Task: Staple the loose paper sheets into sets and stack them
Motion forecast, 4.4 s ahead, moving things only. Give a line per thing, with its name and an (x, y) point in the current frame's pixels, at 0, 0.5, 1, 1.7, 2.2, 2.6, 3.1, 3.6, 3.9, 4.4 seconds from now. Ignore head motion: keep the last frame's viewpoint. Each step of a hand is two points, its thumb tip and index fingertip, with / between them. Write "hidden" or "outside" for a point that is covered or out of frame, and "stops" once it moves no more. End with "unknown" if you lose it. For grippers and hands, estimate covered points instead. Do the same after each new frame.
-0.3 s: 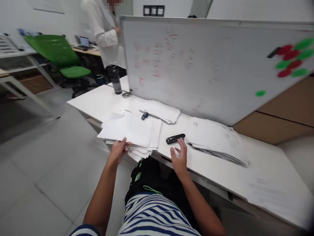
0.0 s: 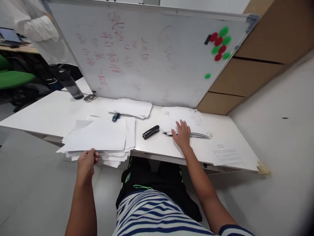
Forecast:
stapled set of white sheets: (96, 136) (104, 136) stops
set of white sheets with round stamp: (185, 121) (185, 121) (185, 121) (186, 118) (187, 118) (186, 119) (184, 121) (190, 130) (186, 129) (172, 126)
left hand: (96, 149)/(94, 153) (137, 143)/(134, 140) (159, 135)/(156, 126) (159, 135)/(156, 126) (170, 132)/(171, 126) (166, 130)/(169, 130) (167, 129)/(169, 130) (168, 129)/(151, 110) (163, 132)/(162, 131) (161, 134)/(158, 131)
right hand: (173, 130)/(175, 124) (177, 129)/(177, 125) (176, 129)/(177, 125) (179, 126)/(178, 126) (185, 125)/(182, 126) (181, 126)/(179, 126) (177, 134)/(172, 129) (219, 137)/(214, 131) (207, 138)/(205, 133) (182, 142)/(180, 138)

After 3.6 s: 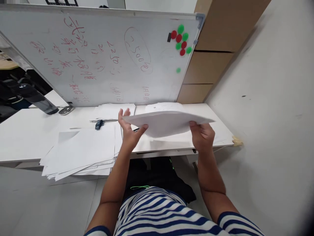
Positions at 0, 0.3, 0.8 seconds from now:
set of white sheets with round stamp: (168, 122) (166, 122) (155, 123)
left hand: (147, 126)/(129, 111) (145, 130)/(145, 129) (145, 132)/(143, 130)
right hand: (191, 122)/(187, 118) (183, 126)/(182, 122) (166, 135)/(164, 131)

